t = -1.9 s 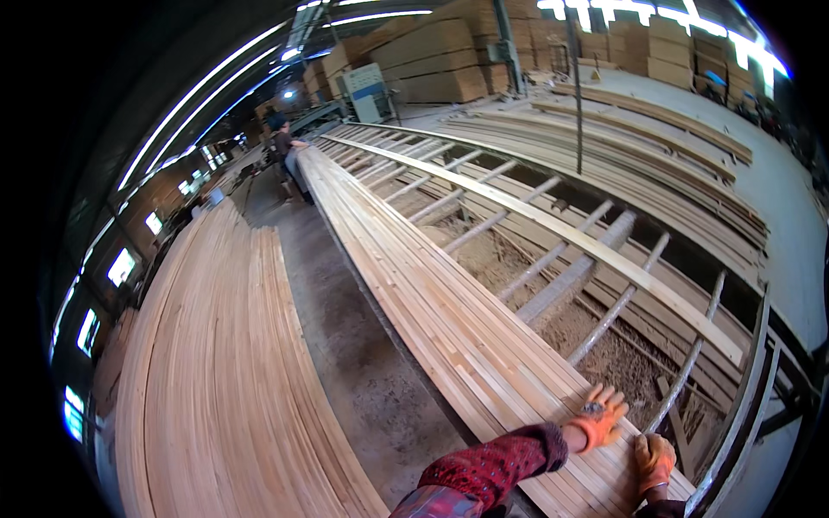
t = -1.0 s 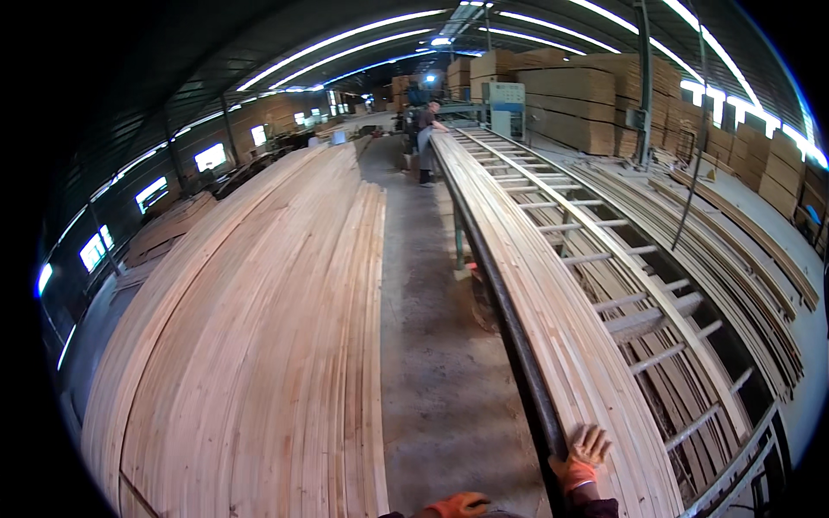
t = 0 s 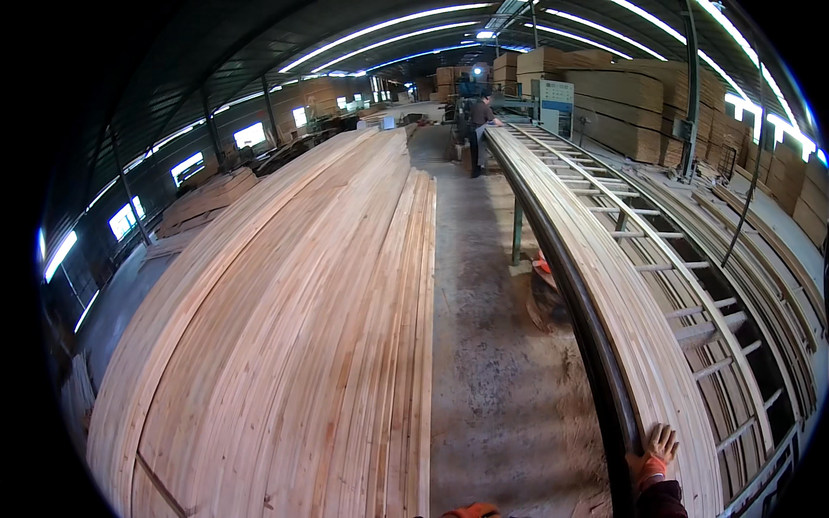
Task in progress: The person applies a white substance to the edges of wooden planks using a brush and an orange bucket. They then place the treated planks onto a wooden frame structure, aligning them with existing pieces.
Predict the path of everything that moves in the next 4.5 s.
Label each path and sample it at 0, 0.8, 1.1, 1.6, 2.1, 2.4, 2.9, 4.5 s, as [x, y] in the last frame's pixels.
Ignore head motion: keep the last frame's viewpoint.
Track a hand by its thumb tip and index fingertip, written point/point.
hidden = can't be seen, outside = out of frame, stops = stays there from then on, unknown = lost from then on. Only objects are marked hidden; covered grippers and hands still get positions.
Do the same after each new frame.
orange bucket with handle: [543, 267] [543, 267] [543, 267] [543, 267] [543, 267] [543, 267] [543, 267] [454, 201]
left hand: outside/[499, 511] outside/[485, 515] outside/[476, 516] [465, 509]/[466, 505] [456, 449]/[456, 449] [461, 413]/[460, 416] [453, 338]/[452, 343] [460, 179]/[465, 184]
right hand: [630, 457]/[665, 426] [630, 457]/[664, 424] [633, 456]/[666, 424] [635, 455]/[668, 424] [631, 456]/[657, 434] [623, 442]/[652, 421] [511, 341]/[518, 343] [462, 197]/[463, 201]

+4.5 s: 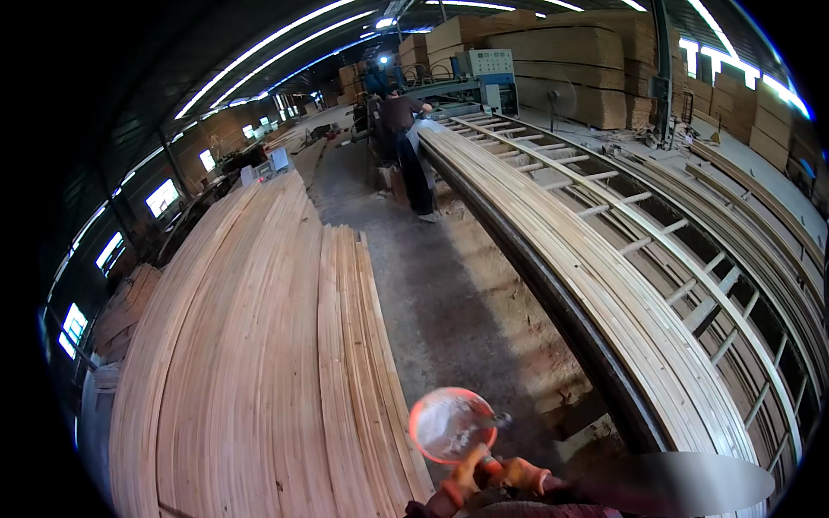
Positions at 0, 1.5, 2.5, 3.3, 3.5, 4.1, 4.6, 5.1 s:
orange bucket with handle: [452, 425] [383, 235] [368, 191] [376, 168] [384, 163] [396, 151] [412, 134] [420, 146]
metal putty knife: [487, 422] [383, 185] [367, 158] [378, 137] [388, 137] [390, 131] [427, 110] [420, 110]
left hand: [476, 453]/[493, 460] [372, 208]/[374, 213] [356, 172]/[361, 178] [369, 156]/[371, 159] [372, 152]/[373, 154] [383, 135]/[383, 137] [411, 119]/[413, 122] [426, 123]/[427, 125]
right hand: [490, 482]/[490, 479] [387, 187]/[383, 185] [367, 158]/[367, 160] [381, 136]/[382, 138] [387, 136]/[390, 140] [390, 131]/[392, 132] [429, 109]/[427, 112] [422, 111]/[422, 109]

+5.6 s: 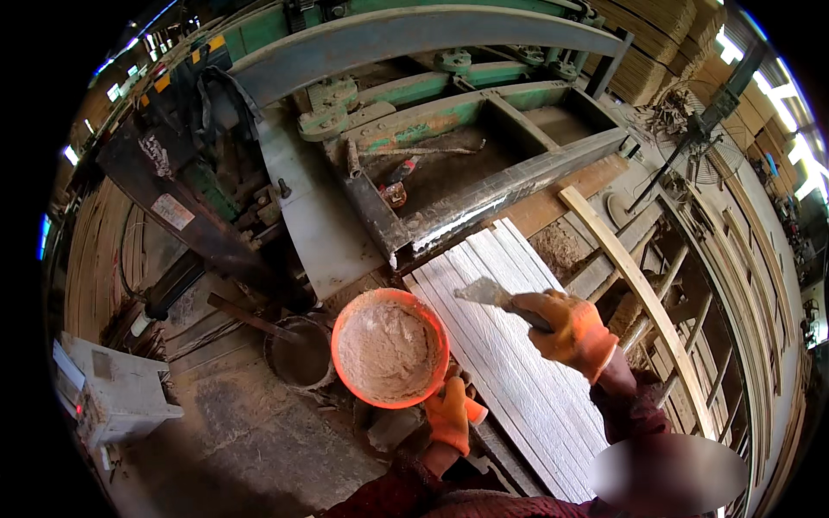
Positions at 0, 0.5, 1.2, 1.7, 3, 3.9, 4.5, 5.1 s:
metal putty knife: [503, 299] [468, 276] [450, 315] [424, 341] [449, 302] [442, 274] [438, 248] [442, 235]
right hand: [539, 326]/[517, 301] [505, 304]/[479, 277] [492, 337]/[460, 314] [455, 365]/[445, 338] [496, 313]/[467, 289] [485, 292]/[459, 265] [486, 252]/[457, 234] [482, 223]/[466, 227]

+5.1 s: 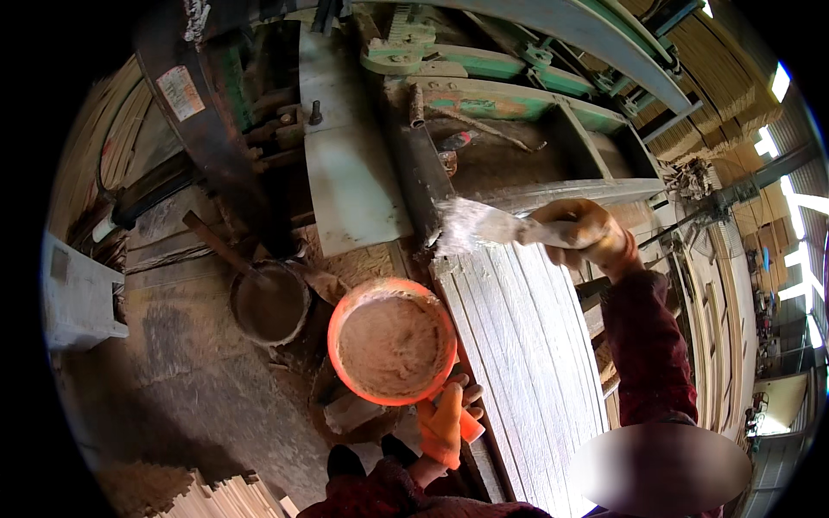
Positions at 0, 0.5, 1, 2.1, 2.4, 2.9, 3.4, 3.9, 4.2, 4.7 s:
orange bucket with handle: [391, 341] [390, 340] [389, 340] [393, 339] [391, 338] [390, 338] [386, 340] [389, 359] [305, 408] [248, 435]
metal putty knife: [508, 229] [570, 260] [538, 296] [526, 287] [510, 274] [519, 246] [592, 234] [598, 270] [560, 282] [493, 323]
left hand: [454, 384]/[450, 375] [451, 385]/[447, 377] [449, 384]/[436, 375] [452, 384]/[447, 372] [449, 383]/[445, 371] [446, 382]/[442, 376] [442, 380]/[440, 371] [419, 398]/[420, 399] [330, 441]/[341, 438] [300, 472]/[301, 465]
right hand: [567, 235]/[530, 229] [595, 289]/[586, 259] [558, 335]/[551, 304] [551, 332]/[539, 300] [549, 316]/[529, 278] [567, 254]/[534, 242] [618, 259]/[600, 236] [600, 284]/[594, 265] [566, 309]/[562, 285] [497, 344]/[489, 320]

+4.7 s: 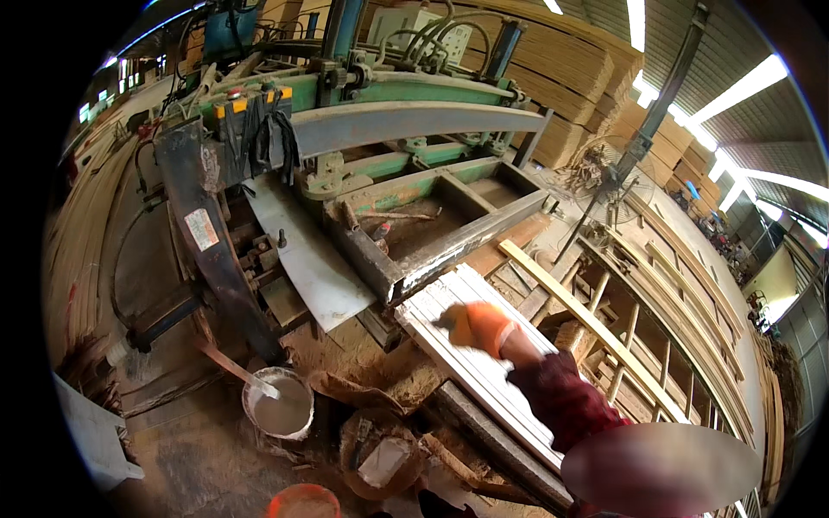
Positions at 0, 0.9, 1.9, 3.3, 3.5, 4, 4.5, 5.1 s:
orange bucket with handle: [303, 504] outside [363, 494] [407, 501] outside outside hidden hidden
metal putty knife: [444, 321] outside [412, 346] [475, 496] outside hidden hidden hidden
left hand: outside/[358, 516] outside outside outside outside outside outside unknown
right hand: [451, 331]/[442, 322] outside [441, 353]/[432, 359] outside/[490, 497] outside unknown

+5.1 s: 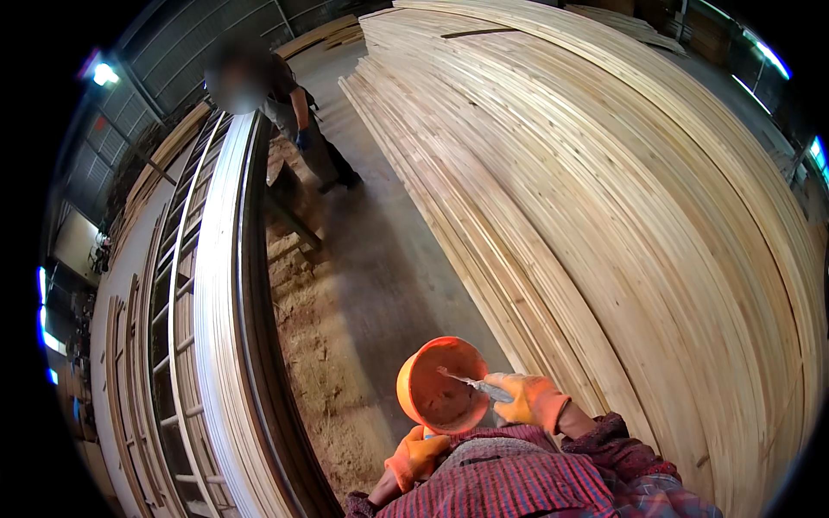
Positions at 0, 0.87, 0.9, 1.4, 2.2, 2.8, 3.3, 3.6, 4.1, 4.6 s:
orange bucket with handle: [443, 385] [391, 122] [390, 115] [395, 82] [308, 78] [284, 75] [266, 73] stops
metal putty knife: [475, 385] [400, 123] [400, 114] [404, 88] [340, 52] [323, 50] [293, 54] [274, 59] [251, 73] [251, 75]
left hand: [446, 443]/[447, 443] [380, 137]/[383, 142] [381, 127]/[384, 132] [389, 89]/[388, 94] [311, 79]/[311, 81] [290, 73]/[289, 76] [275, 69]/[274, 72] [267, 72]/[268, 74] stops
right hand: [498, 408]/[488, 382] [405, 120]/[408, 124] [406, 111]/[409, 118] [401, 89]/[408, 87] [344, 49]/[345, 54] [326, 45]/[328, 49] [296, 51]/[296, 53] [279, 55]/[277, 56] [256, 71]/[252, 71] [255, 71]/[251, 74]

